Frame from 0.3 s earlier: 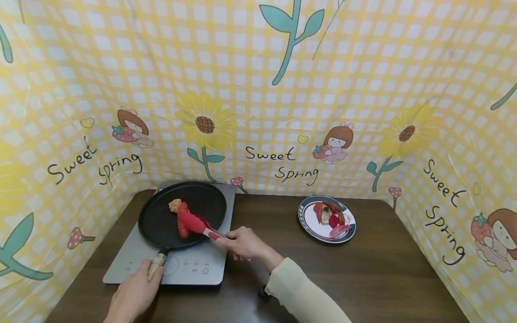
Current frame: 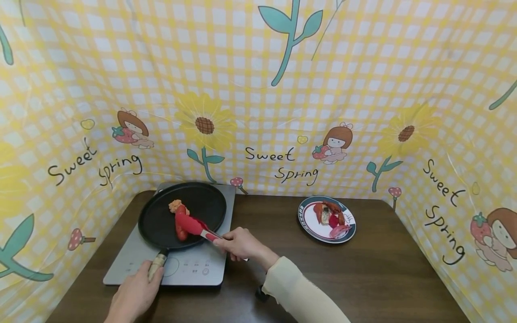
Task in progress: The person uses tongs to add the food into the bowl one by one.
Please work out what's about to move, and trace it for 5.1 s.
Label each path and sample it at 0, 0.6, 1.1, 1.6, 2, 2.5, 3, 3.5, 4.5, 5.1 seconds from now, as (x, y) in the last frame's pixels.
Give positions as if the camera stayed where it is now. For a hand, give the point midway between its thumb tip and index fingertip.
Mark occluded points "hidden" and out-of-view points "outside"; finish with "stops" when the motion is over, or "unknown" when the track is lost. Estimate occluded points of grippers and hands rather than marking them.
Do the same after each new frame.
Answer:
red-tipped metal tongs: (205, 234) (200, 234) (196, 234) (193, 234) (190, 233) (189, 233) (188, 231) (187, 229) (184, 226) (183, 225)
red sausage: (180, 224) (176, 225) (173, 225) (170, 225) (169, 224) (169, 224) (168, 222) (167, 220) stops
right hand: (210, 246) (207, 246) (203, 246) (200, 245) (197, 245) (194, 243) (193, 241) (191, 239) (188, 236) (187, 235)

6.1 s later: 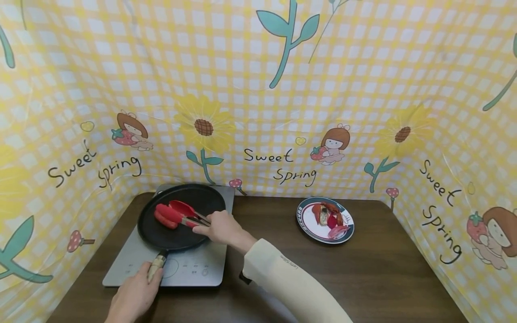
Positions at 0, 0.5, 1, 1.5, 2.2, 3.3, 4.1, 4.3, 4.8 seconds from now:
red-tipped metal tongs: (188, 221) (217, 220) (245, 216) (266, 215) (296, 216) (328, 219) (321, 225) stops
right hand: (194, 230) (220, 230) (244, 227) (263, 225) (290, 225) (321, 222) (315, 235) stops

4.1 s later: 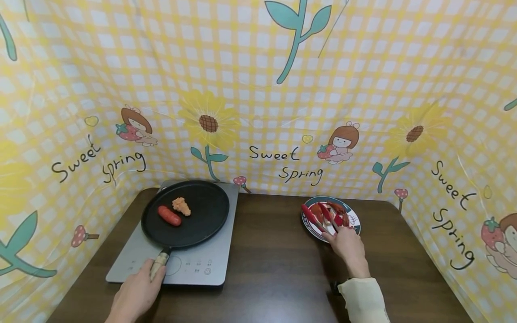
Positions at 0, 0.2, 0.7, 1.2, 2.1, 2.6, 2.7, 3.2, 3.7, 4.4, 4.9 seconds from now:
red-tipped metal tongs: (326, 225) (327, 225) (327, 227) (328, 229) (331, 225) (335, 224) (335, 223) (333, 217) (324, 216) (317, 217) (310, 215)
orange-brown chicken drumstick: (316, 211) (316, 211) (314, 211) (311, 213) (316, 215) (316, 211) (316, 211) (314, 205) (307, 202) (298, 203) (292, 202)
right hand: (320, 236) (320, 237) (322, 238) (322, 240) (325, 236) (326, 233) (327, 233) (324, 230) (316, 226) (308, 226) (301, 224)

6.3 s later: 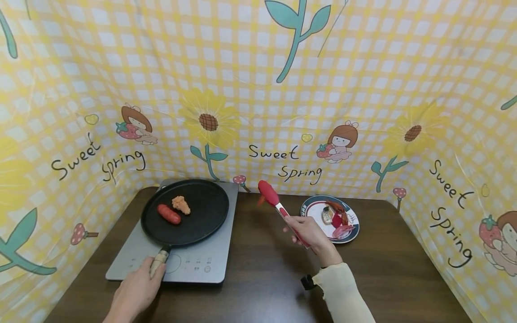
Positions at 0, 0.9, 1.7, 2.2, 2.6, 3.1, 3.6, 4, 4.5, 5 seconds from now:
red-tipped metal tongs: (282, 210) (252, 213) (239, 213) (233, 213) (229, 210) (223, 207) (222, 204) (221, 203) (217, 202) (216, 201)
orange-brown chicken drumstick: (263, 198) (231, 206) (219, 208) (214, 210) (210, 208) (205, 205) (204, 202) (203, 201) (200, 201) (199, 200)
right hand: (274, 220) (247, 223) (236, 223) (230, 222) (227, 220) (221, 216) (219, 213) (218, 213) (214, 211) (213, 210)

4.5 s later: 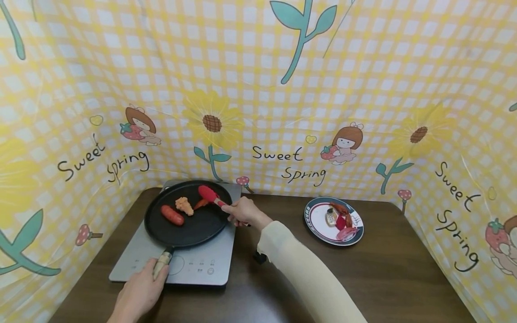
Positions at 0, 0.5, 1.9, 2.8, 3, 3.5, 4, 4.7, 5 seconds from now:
red-tipped metal tongs: (221, 204) (219, 202) (215, 195) (236, 203) (243, 206) (265, 209) (288, 214) (326, 219) (338, 219)
right hand: (218, 212) (216, 211) (217, 206) (237, 212) (243, 214) (264, 218) (286, 223) (324, 223) (335, 224)

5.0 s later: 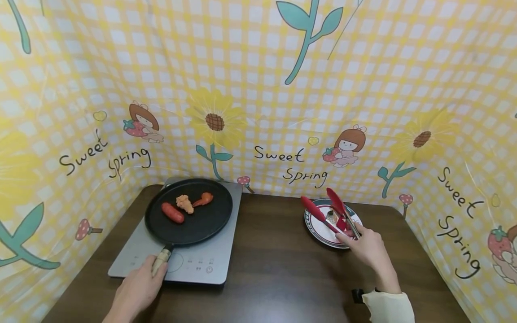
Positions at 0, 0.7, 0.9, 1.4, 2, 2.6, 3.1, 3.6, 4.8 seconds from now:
red-tipped metal tongs: (338, 222) (350, 224) (346, 226) (343, 229) (339, 231) stops
right hand: (335, 226) (343, 233) (339, 237) (340, 238) (335, 237) (332, 234) (334, 238) (330, 238) (338, 246)

